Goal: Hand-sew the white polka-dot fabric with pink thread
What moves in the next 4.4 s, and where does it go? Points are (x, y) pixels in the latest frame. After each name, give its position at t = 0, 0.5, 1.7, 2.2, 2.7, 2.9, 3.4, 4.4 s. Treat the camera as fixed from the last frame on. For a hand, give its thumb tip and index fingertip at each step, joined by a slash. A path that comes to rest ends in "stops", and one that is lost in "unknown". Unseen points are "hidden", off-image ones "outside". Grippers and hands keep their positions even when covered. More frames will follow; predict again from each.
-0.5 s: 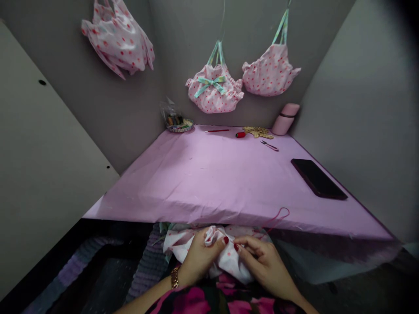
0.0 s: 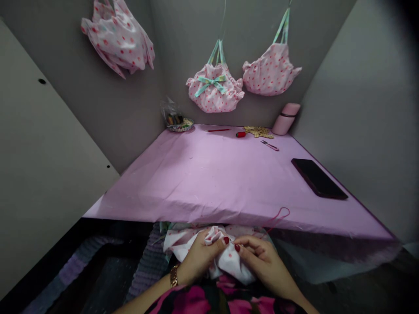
white polka-dot fabric: (226, 257) (226, 258) (242, 259) (244, 258) (239, 258) stops
needle with pink thread: (234, 243) (233, 241) (292, 211) (315, 203) (274, 219) (260, 225) (262, 229) (258, 235)
left hand: (228, 238)/(226, 244) (229, 240)/(222, 246) (241, 246)/(235, 252) (237, 243)/(234, 248) (235, 242)/(234, 246) (234, 242)/(233, 245) (238, 244)/(237, 247) (239, 245)/(234, 247)
right hand: (236, 247)/(232, 251) (235, 243)/(232, 243) (322, 180)/(325, 181) (382, 169)/(378, 179) unknown

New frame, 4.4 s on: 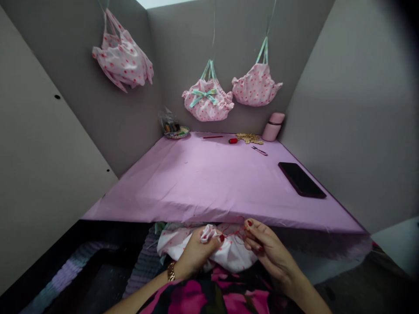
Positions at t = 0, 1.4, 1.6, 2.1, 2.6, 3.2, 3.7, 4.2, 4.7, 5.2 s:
needle with pink thread: (242, 229) (272, 209) (258, 212) (229, 237) (231, 234) (226, 238) stops
left hand: (225, 238)/(221, 241) (225, 241)/(224, 247) (225, 238)/(223, 243) (221, 233)/(216, 240) (220, 230)/(216, 236) (220, 233)/(216, 238) (220, 233)/(215, 240) (220, 234)/(216, 240) (222, 236)/(220, 242) (219, 233)/(216, 239)
right hand: (245, 224)/(247, 232) (280, 199)/(283, 205) (259, 211)/(262, 209) (231, 237)/(235, 250) (237, 238)/(233, 243) (229, 242)/(220, 242) stops

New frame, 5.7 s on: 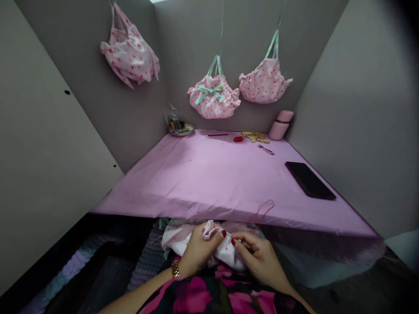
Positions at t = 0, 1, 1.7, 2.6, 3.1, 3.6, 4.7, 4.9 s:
needle with pink thread: (231, 237) (231, 238) (232, 239) (236, 233) (255, 218) hidden (300, 204) (275, 209)
left hand: (225, 232)/(221, 236) (226, 232)/(221, 238) (228, 236)/(221, 239) (228, 235)/(221, 240) (231, 239)/(228, 246) stops
right hand: (234, 241)/(228, 242) (233, 241)/(225, 239) (234, 244)/(227, 242) (238, 234)/(235, 228) (264, 201)/(267, 202) unknown

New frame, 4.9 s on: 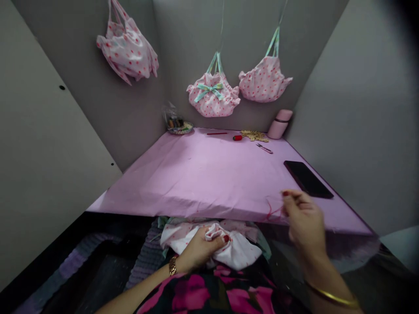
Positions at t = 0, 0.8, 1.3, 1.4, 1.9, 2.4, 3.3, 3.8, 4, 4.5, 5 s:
needle with pink thread: (274, 208) (231, 233) stops
left hand: (228, 236)/(225, 242) (223, 230)/(219, 235) (222, 230)/(218, 236) (221, 229)/(218, 236) (222, 230)/(222, 233) (221, 231)/(221, 235) (223, 234)/(222, 238) stops
right hand: (280, 197)/(283, 197) (233, 235)/(236, 244) (234, 237)/(229, 243) (235, 237)/(230, 242) (231, 239)/(223, 238) (231, 238)/(225, 239) (230, 239)/(223, 239) (230, 238)/(223, 236) (229, 239)/(222, 238) (230, 239)/(223, 239) (229, 237)/(227, 241)

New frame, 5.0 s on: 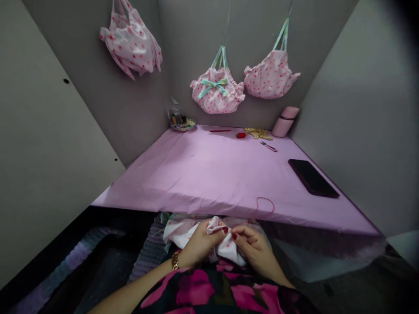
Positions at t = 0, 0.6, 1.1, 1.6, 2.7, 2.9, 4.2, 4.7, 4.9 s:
needle with pink thread: (232, 232) (234, 229) (245, 220) (305, 214) (243, 228) (251, 223) (259, 184) (259, 179) (259, 179)
left hand: (229, 230)/(225, 233) (230, 231)/(224, 234) (233, 234)/(229, 239) (234, 235)/(230, 241) (233, 235)/(230, 240) (232, 235)/(231, 241) (229, 232)/(228, 235) (222, 225)/(221, 227) (223, 226)/(221, 227)
right hand: (233, 234)/(230, 238) (236, 231)/(234, 225) (250, 207)/(250, 209) (349, 193)/(362, 196) (245, 223)/(248, 229) (256, 211)/(258, 217) (268, 162)/(267, 159) (255, 221)/(247, 222) (241, 232)/(228, 223)

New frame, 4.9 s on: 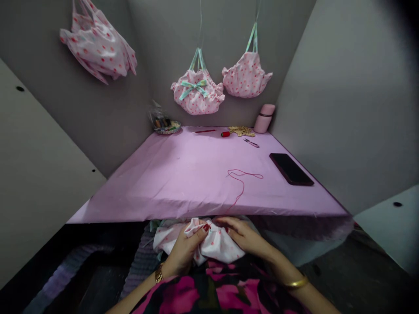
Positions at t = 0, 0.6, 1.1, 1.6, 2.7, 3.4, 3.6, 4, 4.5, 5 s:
white polka-dot fabric: (211, 241) (217, 236) (223, 236) (228, 240) (228, 240) (224, 241) (221, 241) (222, 242) (222, 241) (214, 246)
needle with pink thread: (242, 177) (242, 177) (242, 177) (242, 177) (242, 177) (235, 176) (235, 175) (251, 180) (247, 177) (233, 197)
left hand: (208, 227)/(207, 229) (200, 219)/(198, 223) (204, 219)/(203, 224) (217, 228)/(212, 234) (211, 224)/(211, 227) (211, 226)/(209, 231) (209, 225)/(207, 231) (211, 226)/(208, 230) stops
right hand: (229, 230)/(216, 223) (263, 227)/(265, 236) (282, 217)/(285, 227) (276, 223)/(288, 236) (294, 220)/(296, 225) (240, 176)/(236, 175) (239, 173)/(238, 175) (268, 190)/(266, 192) (254, 182)/(255, 186) (214, 230)/(213, 227)

